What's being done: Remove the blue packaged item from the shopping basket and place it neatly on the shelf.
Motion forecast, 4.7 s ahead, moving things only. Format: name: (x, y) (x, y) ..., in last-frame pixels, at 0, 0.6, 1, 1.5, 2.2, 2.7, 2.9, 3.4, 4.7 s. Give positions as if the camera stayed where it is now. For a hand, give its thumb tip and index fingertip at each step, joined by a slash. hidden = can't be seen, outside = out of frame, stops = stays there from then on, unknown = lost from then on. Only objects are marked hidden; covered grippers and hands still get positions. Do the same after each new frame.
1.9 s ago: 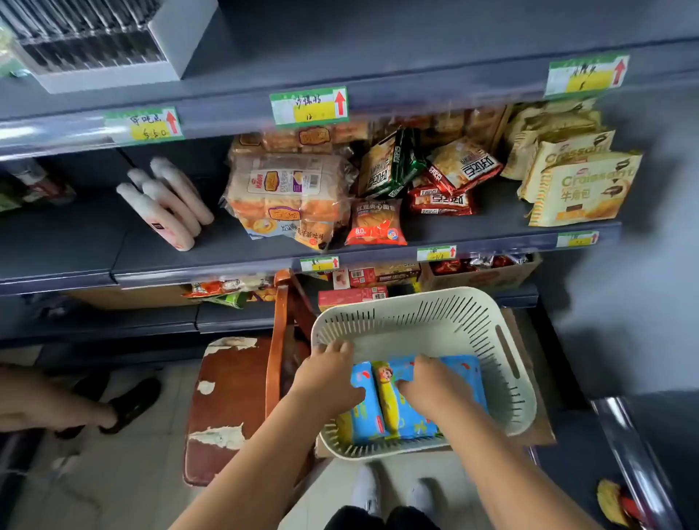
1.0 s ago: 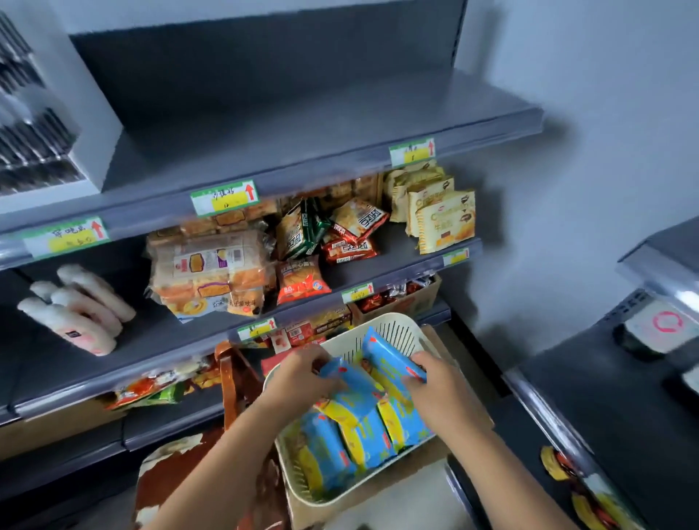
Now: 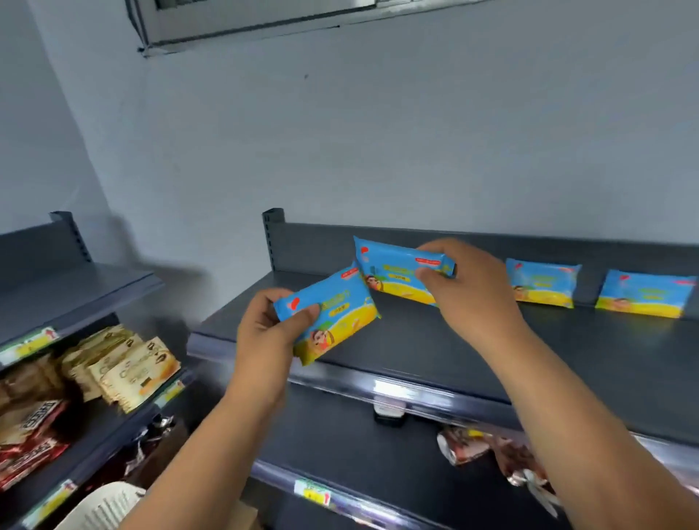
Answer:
blue and yellow wipes pack: (330, 314) (546, 324) (558, 296) (543, 285) (545, 297) hidden hidden hidden hidden
blue and yellow wipes pack: (402, 271) (597, 272) (611, 253) (597, 273) (551, 281) (544, 295) (541, 293) (543, 285) hidden
left hand: (317, 313)/(299, 303) (533, 316)/(521, 303) (545, 294)/(537, 285) (526, 282)/(526, 268) (512, 285)/(512, 282) (527, 292)/(513, 282) (524, 289)/(513, 280) (534, 268)/(517, 232) (70, 447)/(9, 464)
right hand: (424, 268)/(416, 256) (657, 283)/(652, 264) (657, 251)/(650, 236) (632, 263)/(621, 248) (580, 271)/(573, 259) (568, 283)/(569, 269) (566, 278)/(565, 264) (546, 249)/(551, 237) (77, 416)/(83, 397)

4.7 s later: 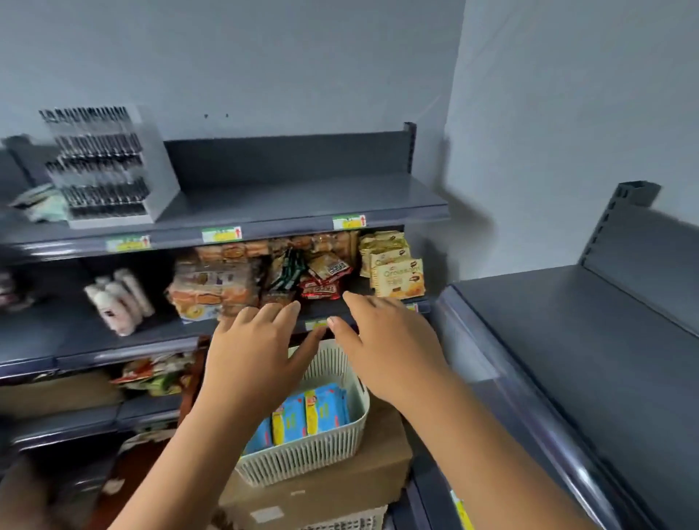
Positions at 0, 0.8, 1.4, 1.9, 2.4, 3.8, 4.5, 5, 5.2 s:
blue and yellow wipes pack: (259, 436) (259, 436) (259, 436) (251, 436) (275, 422) (453, 407) hidden hidden hidden
blue and yellow wipes pack: (327, 409) (327, 409) (327, 409) (310, 410) (314, 405) (566, 391) hidden hidden hidden
left hand: (321, 330)/(295, 309) (257, 361)/(248, 367) (288, 401)/(285, 393) (291, 402)/(285, 397) (284, 401)/(281, 399) (436, 377)/(447, 366) unknown
right hand: (334, 313)/(345, 296) (275, 350)/(284, 347) (304, 385)/(314, 384) (303, 399)/(312, 396) (320, 412)/(323, 403) (615, 425)/(609, 380) unknown

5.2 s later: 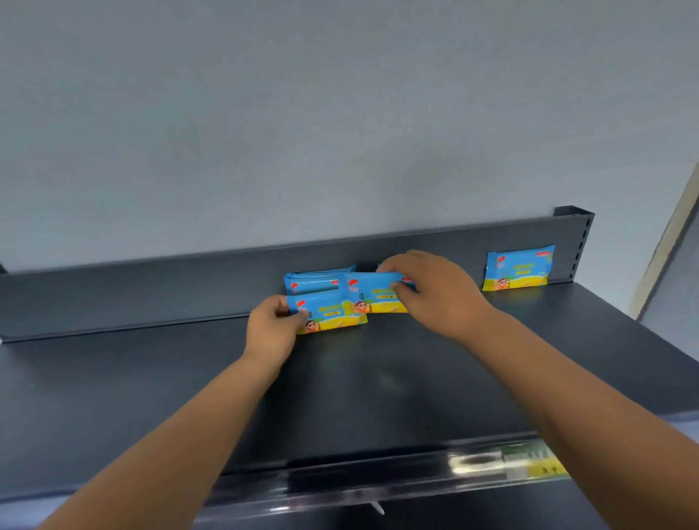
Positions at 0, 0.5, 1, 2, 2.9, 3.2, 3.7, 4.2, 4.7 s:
blue and yellow wipes pack: (327, 311) (291, 303) hidden hidden hidden hidden hidden hidden hidden
blue and yellow wipes pack: (378, 293) (325, 306) (313, 306) (303, 310) stops
left hand: (305, 314)/(303, 309) (294, 319)/(293, 304) (299, 317)/(288, 301) (157, 340)/(123, 358) outside unknown
right hand: (400, 282)/(380, 274) (344, 294)/(336, 288) (334, 297)/(333, 286) (157, 318)/(188, 320) outside outside outside outside outside

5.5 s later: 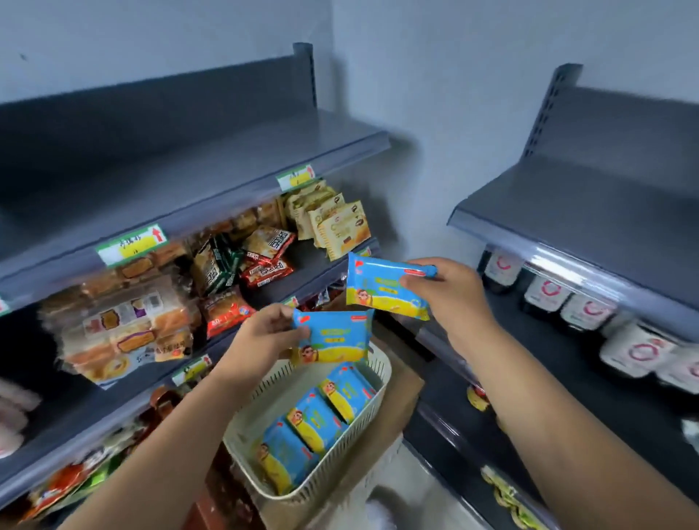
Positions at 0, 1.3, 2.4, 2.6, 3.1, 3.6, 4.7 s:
blue and yellow wipes pack: (331, 337) outside outside outside hidden hidden hidden
blue and yellow wipes pack: (388, 287) hidden outside outside outside outside hidden
left hand: (308, 334)/(296, 327) outside outside outside outside outside (444, 346)/(407, 363)

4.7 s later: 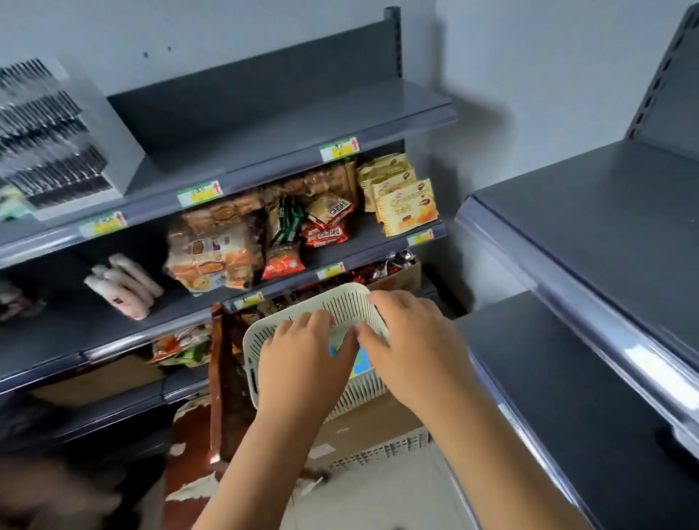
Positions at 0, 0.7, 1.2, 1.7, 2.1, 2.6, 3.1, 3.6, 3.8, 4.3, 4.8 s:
blue and yellow wipes pack: hidden (299, 403) (299, 403) (296, 403) (294, 396) (290, 357) (326, 332) (488, 394) (667, 499) hidden hidden
blue and yellow wipes pack: hidden (323, 377) (323, 377) (320, 379) (320, 380) (316, 316) (339, 296) (554, 398) outside hidden hidden
left hand: (356, 327)/(334, 334) (285, 328)/(282, 332) (287, 364)/(287, 355) (283, 378)/(284, 364) (287, 370)/(286, 361) (267, 341)/(264, 338) (295, 318)/(296, 316) (440, 373)/(444, 371) (600, 457)/(620, 452) unknown
right hand: (359, 319)/(369, 298) (298, 319)/(308, 303) (315, 347)/(320, 333) (321, 357)/(324, 349) (331, 383)/(331, 376) (316, 301)/(324, 309) (355, 291)/(352, 287) (625, 439)/(622, 421) unknown

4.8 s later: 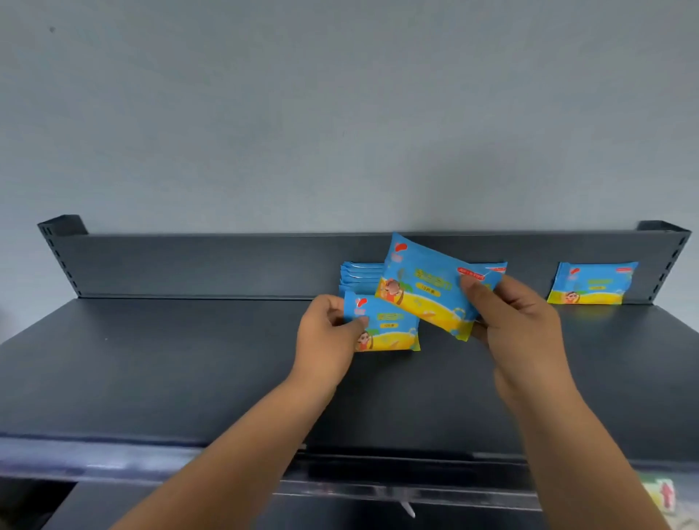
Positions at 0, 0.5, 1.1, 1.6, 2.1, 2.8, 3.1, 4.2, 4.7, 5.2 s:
blue and yellow wipes pack: (434, 285) (396, 289) (384, 319) (378, 317) (347, 325) hidden hidden hidden hidden hidden
left hand: (363, 323)/(354, 315) (361, 315)/(351, 309) (358, 326)/(344, 309) (337, 306)/(309, 299) (152, 391)/(123, 383) outside outside outside outside outside
right hand: (464, 272)/(471, 296) (419, 283)/(417, 283) (411, 309)/(414, 299) (394, 302)/(407, 273) (151, 353)/(168, 322) outside outside outside outside outside

